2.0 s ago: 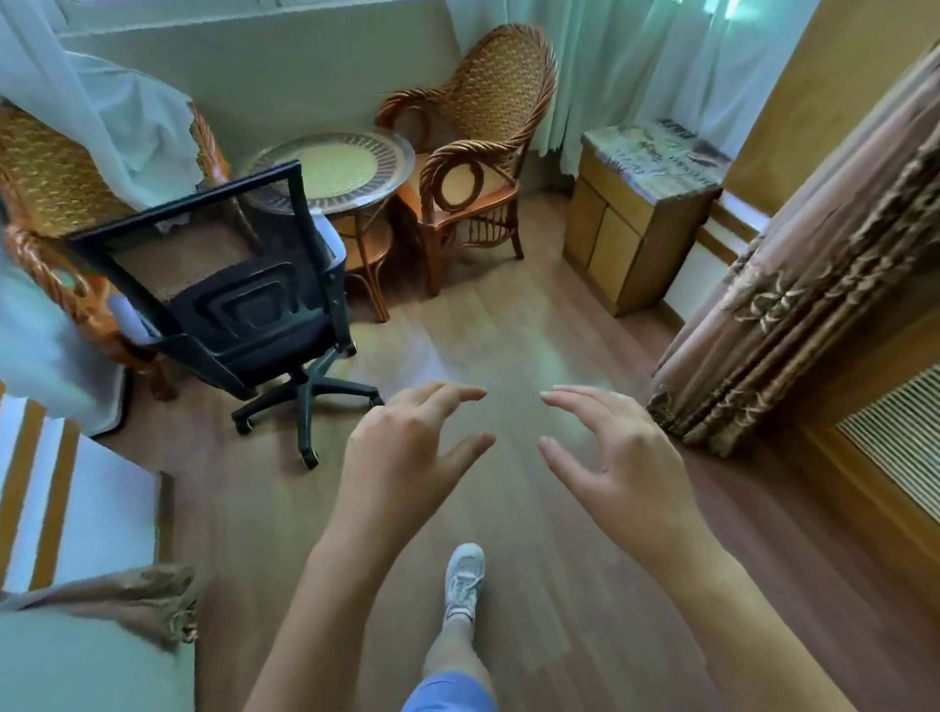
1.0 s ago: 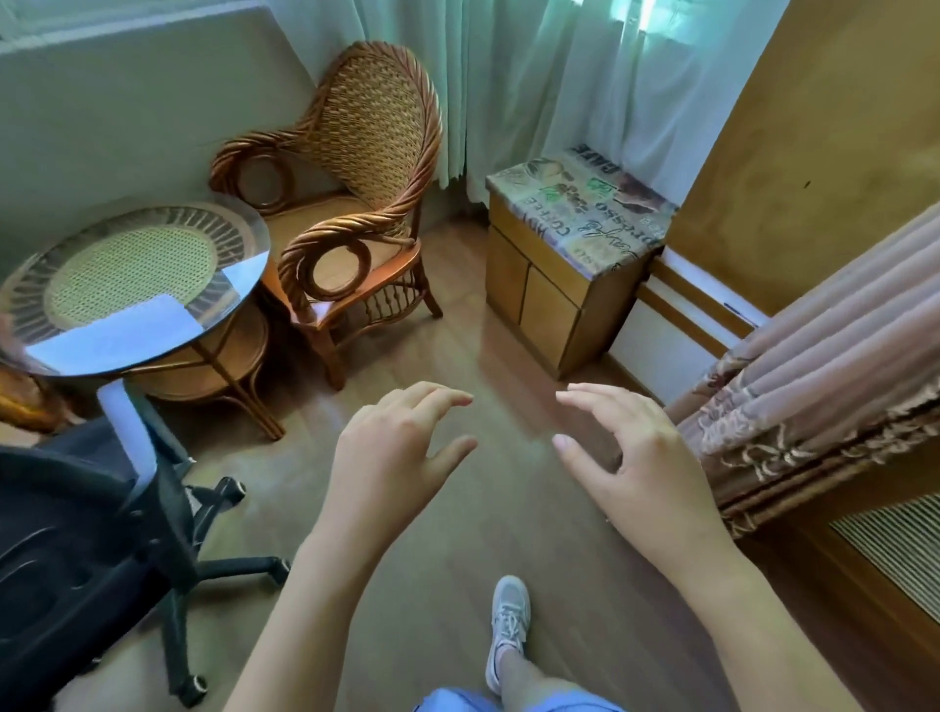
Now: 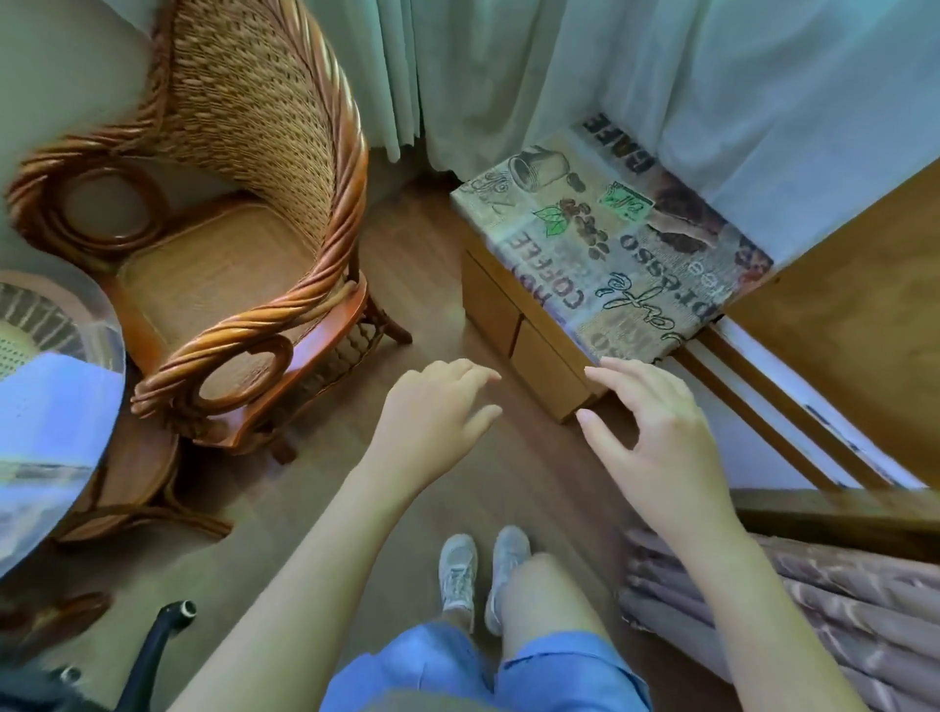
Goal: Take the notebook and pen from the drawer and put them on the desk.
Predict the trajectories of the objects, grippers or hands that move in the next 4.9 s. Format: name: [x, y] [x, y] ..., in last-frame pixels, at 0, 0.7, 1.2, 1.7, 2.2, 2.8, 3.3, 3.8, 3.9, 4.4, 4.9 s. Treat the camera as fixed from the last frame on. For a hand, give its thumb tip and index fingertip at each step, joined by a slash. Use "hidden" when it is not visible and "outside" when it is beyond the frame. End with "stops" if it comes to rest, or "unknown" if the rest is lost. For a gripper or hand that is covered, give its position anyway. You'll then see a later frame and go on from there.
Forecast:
wooden drawer: [526, 304] [526, 304] [520, 310] [515, 317] [519, 312] [504, 336] [504, 345] [498, 349] stops
left hand: [497, 407]/[493, 374] [535, 302]/[517, 304] unknown
right hand: [585, 413]/[591, 373] [544, 307]/[548, 290] unknown

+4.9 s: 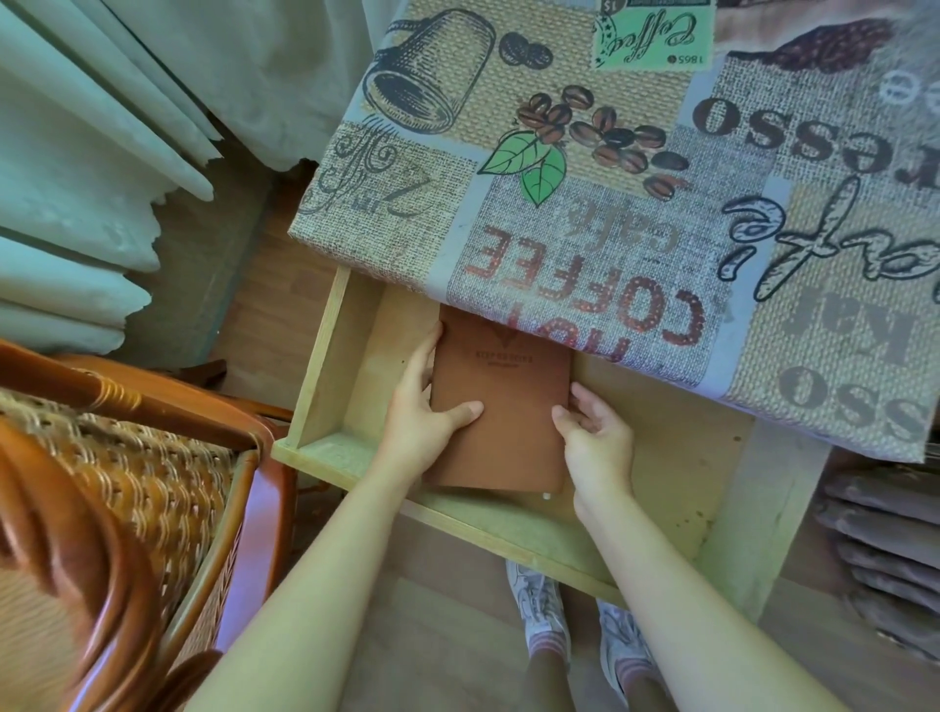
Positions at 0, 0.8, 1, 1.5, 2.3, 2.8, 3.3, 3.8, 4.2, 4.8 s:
wooden drawer: [549, 470] [549, 470] [549, 470] [549, 470] [549, 470] [549, 470] [549, 470] [549, 470] [532, 462] [532, 442]
brown notebook with deer logo: [501, 399] [473, 440] [450, 454] [397, 577] [622, 236] [600, 171] stops
left hand: [480, 406]/[441, 325] [443, 438]/[416, 345] [422, 446]/[396, 347] [379, 509]/[335, 381] [543, 265]/[504, 141] [549, 199]/[509, 96] [547, 202]/[470, 98] [530, 326]/[486, 241] [498, 556]/[503, 437] [463, 475]/[513, 392]
right hand: [556, 408]/[572, 381] [559, 406]/[560, 383] [547, 408]/[548, 384] [532, 454]/[532, 401] [685, 232]/[676, 160] [696, 170]/[709, 126] [705, 166]/[757, 106] [554, 362]/[542, 289] [548, 385]/[555, 290] [544, 337]/[557, 260]

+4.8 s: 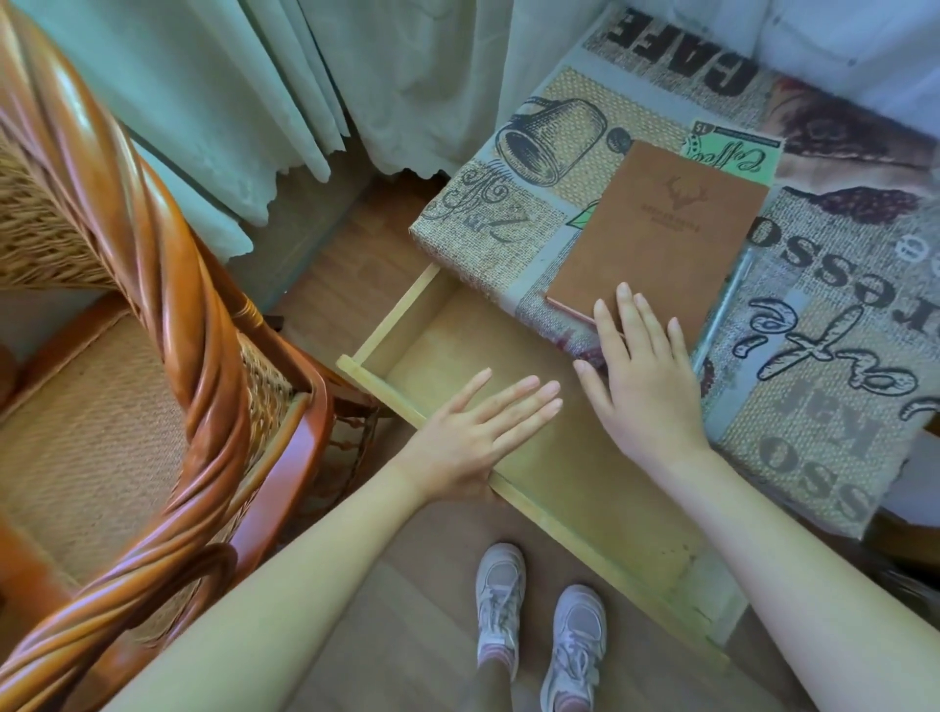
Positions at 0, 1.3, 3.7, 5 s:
wooden drawer: [551, 440] [595, 367] hidden hidden
left hand: [488, 451]/[549, 394] [644, 235]/[604, 170] unknown
right hand: [585, 358]/[611, 303] [721, 308]/[770, 263] unknown

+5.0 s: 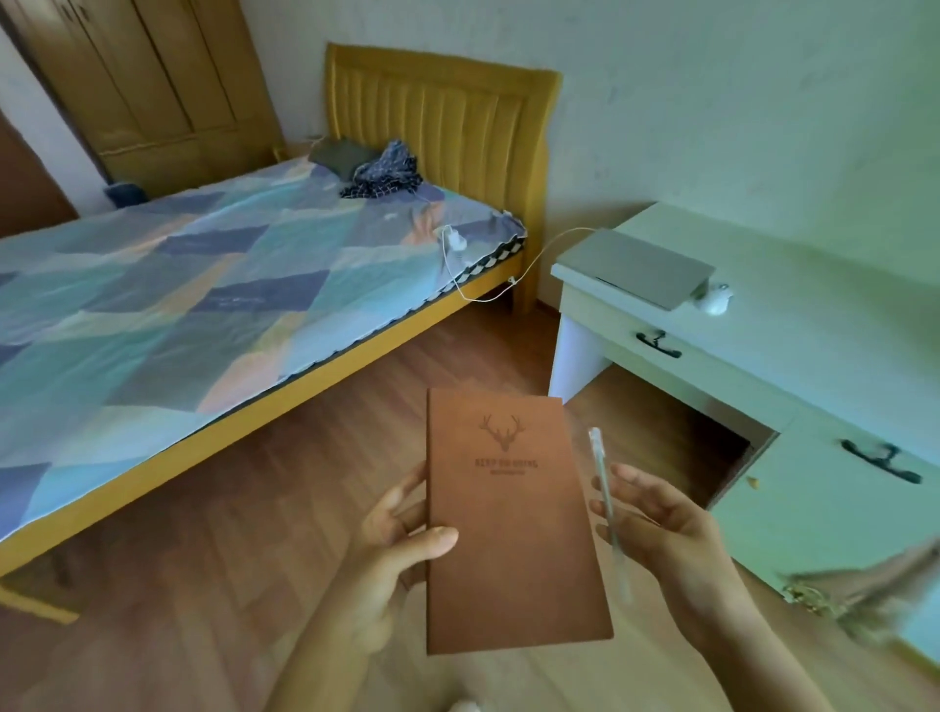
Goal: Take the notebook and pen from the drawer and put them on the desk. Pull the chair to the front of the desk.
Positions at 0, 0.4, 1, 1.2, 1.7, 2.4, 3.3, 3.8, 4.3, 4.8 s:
brown notebook with deer logo: hidden hidden [743, 275] [773, 273] [810, 295] [804, 317] stops
translucent pen: [609, 514] [659, 373] [807, 325] [835, 316] [851, 338] [851, 353] [840, 353] stops
right hand: [608, 518]/[608, 473] [658, 369]/[665, 338] [809, 315]/[820, 296] [839, 306]/[848, 290] [853, 324]/[863, 320] [850, 349]/[847, 339] [838, 347]/[855, 328] [878, 288]/[900, 273] [884, 264]/[914, 244] [855, 311]/[896, 298]

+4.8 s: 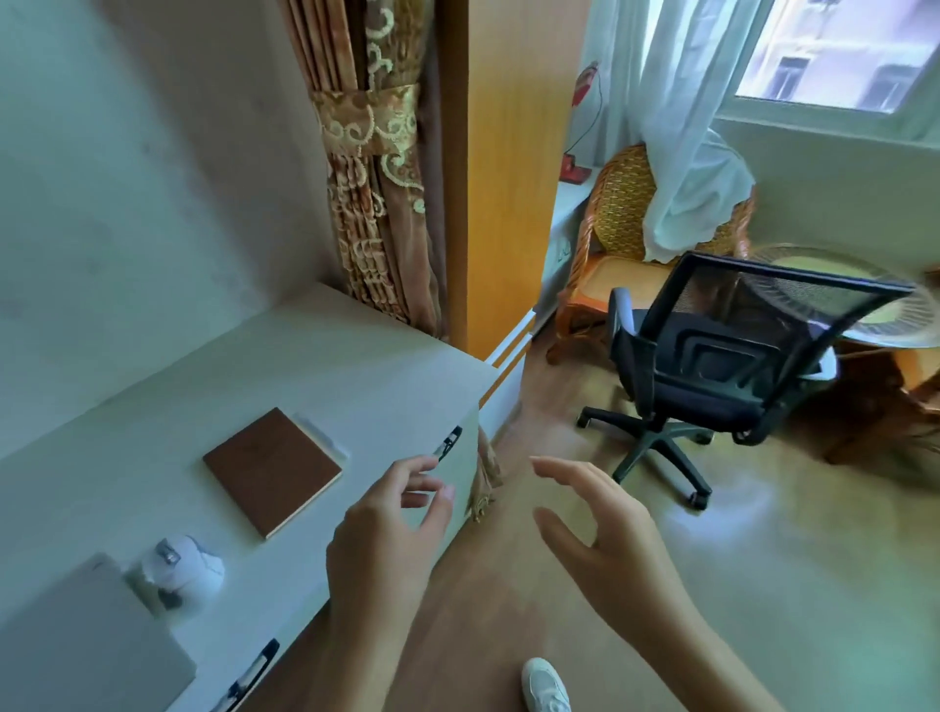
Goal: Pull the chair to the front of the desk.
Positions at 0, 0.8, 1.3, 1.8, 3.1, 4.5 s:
black office chair: [720, 367] [720, 367] [720, 367] [718, 347] [729, 417] outside
left hand: [450, 487]/[442, 464] [806, 374]/[794, 355] [771, 284]/[759, 267] [758, 258]/[745, 263] [843, 346]/[794, 350] outside
right hand: [539, 517]/[528, 467] [891, 412]/[886, 379] [856, 326]/[857, 300] [805, 268]/[809, 257] [859, 352]/[851, 352] outside

